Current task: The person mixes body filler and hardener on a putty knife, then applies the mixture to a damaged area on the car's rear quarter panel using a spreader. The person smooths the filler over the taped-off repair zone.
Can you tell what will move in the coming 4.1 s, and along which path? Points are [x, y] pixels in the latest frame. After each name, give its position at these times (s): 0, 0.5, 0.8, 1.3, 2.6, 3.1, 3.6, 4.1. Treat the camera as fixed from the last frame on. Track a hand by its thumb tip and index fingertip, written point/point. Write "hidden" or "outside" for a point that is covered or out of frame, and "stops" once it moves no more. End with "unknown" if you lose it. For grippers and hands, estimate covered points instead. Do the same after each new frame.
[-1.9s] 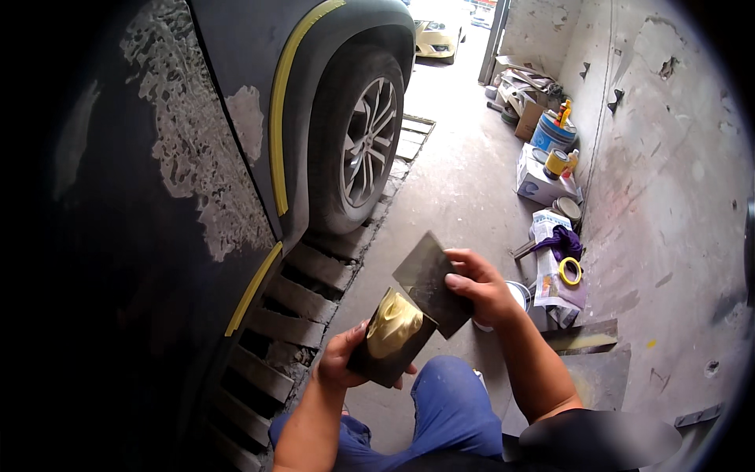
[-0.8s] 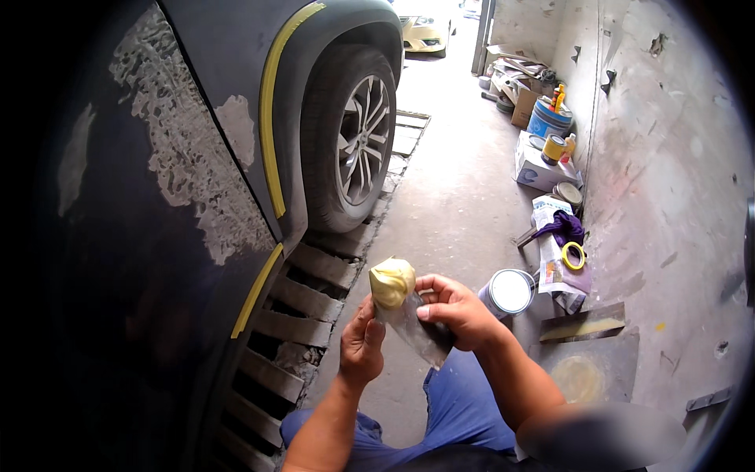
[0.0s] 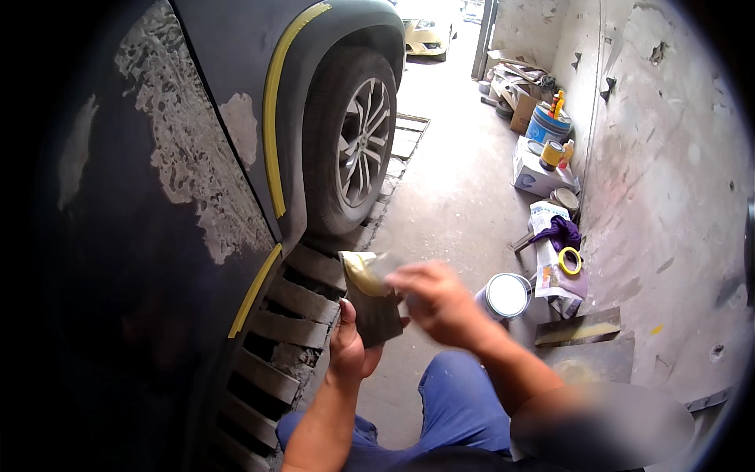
dark metal putty knife blade: [373, 302] [368, 312] [382, 333] [382, 299] [353, 306] [346, 304] [376, 326] [367, 317]
grey metal spreader: [387, 271] [395, 289] [401, 279] [414, 334] [388, 284] [441, 292] [404, 301] [444, 281]
left hand: [337, 299]/[373, 278] [331, 307]/[373, 292] [333, 320]/[388, 304] [371, 325]/[379, 288] [319, 301]/[357, 281] [305, 309]/[351, 278] [343, 320]/[384, 308] [323, 313]/[371, 293]
right hand: [417, 301]/[396, 280] [437, 322]/[404, 306] [444, 302]/[415, 290] [417, 316]/[408, 294] [430, 313]/[398, 296] [454, 309]/[443, 281] [453, 306]/[427, 301] [464, 299]/[451, 272]

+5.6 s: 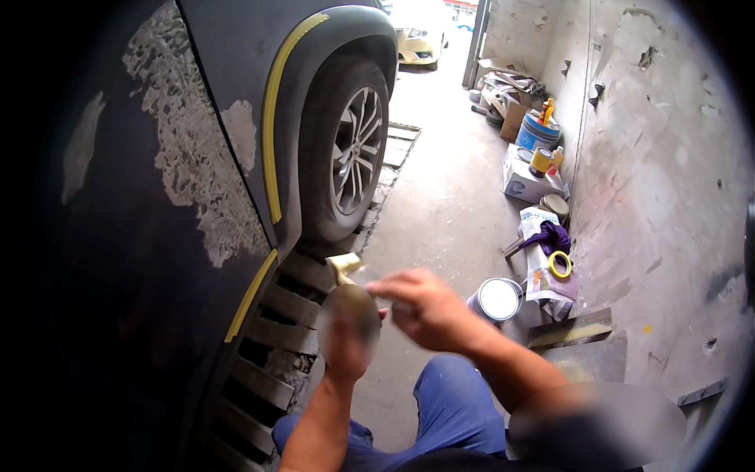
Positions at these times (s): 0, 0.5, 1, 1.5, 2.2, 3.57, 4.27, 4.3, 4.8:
dark metal putty knife blade: [348, 289] [380, 332] [370, 297] [374, 325] [371, 316] [359, 300] [391, 338] [391, 338] [391, 351]
grey metal spreader: [368, 281] [395, 281] [409, 341] [407, 292] [434, 248] [423, 332] [414, 295] [414, 293] [446, 340]
left hand: [340, 306]/[360, 293] [333, 321]/[387, 307] [343, 322]/[370, 285] [341, 317]/[386, 309] [329, 310]/[375, 294] [354, 323]/[362, 295] [350, 326]/[398, 321] [348, 326]/[396, 321] [353, 333]/[406, 343]
right hand: [404, 310]/[381, 294] [436, 300]/[409, 292] [417, 335]/[407, 311] [450, 315]/[435, 295] [444, 274]/[428, 251] [435, 329]/[428, 308] [448, 314]/[430, 309] [449, 309]/[430, 303] [450, 334]/[422, 331]

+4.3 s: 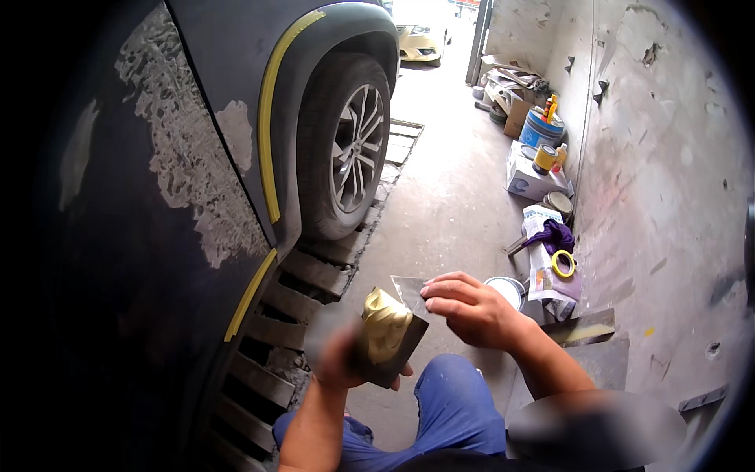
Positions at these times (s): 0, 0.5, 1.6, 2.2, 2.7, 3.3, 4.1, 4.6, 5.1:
dark metal putty knife blade: [389, 340] [389, 353] [393, 339] [383, 305] [373, 344] [363, 300] [347, 303] [369, 267] [324, 381]
grey metal spreader: [413, 295] [445, 343] [420, 305] [421, 336] [399, 319] [383, 279] [431, 328] [402, 315] [322, 337]
left hand: [346, 327]/[395, 323] [350, 335]/[404, 345] [358, 325]/[403, 317] [373, 328]/[386, 294] [334, 329]/[388, 322] [340, 313]/[362, 285] [310, 315]/[355, 279] [351, 347]/[356, 316] [274, 375]/[329, 353]
right hand: [448, 312]/[428, 306] [449, 337]/[420, 333] [452, 317]/[429, 316] [425, 325]/[415, 305] [435, 338]/[408, 322] [412, 316]/[390, 291] [446, 331]/[435, 302] [400, 298]/[380, 270] [371, 346]/[329, 337]

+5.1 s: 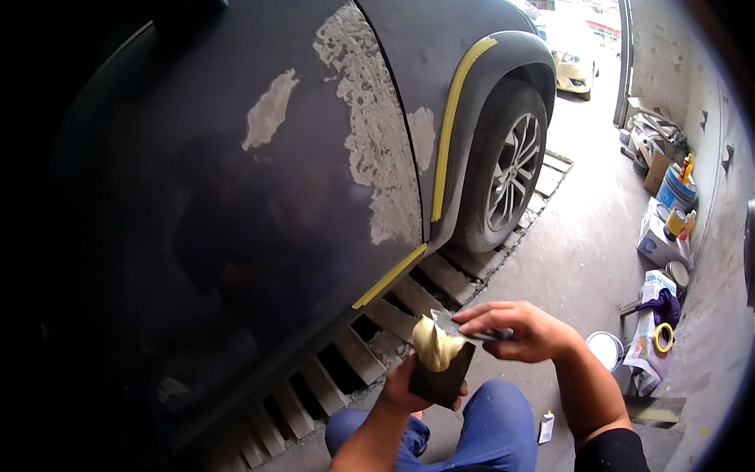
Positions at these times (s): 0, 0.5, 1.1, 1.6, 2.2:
dark metal putty knife blade: [440, 366] [396, 317] [391, 330] [389, 329] hidden
grey metal spreader: [460, 328] [421, 322] [396, 93] [328, 62] [324, 77]
left hand: [399, 347]/[455, 345] [366, 335]/[411, 308] [362, 334]/[396, 316] [361, 332]/[395, 316] unknown
right hand: [494, 348]/[467, 329] [443, 356]/[429, 329] [406, 130]/[400, 91] [352, 89]/[332, 58] [360, 112]/[334, 84]

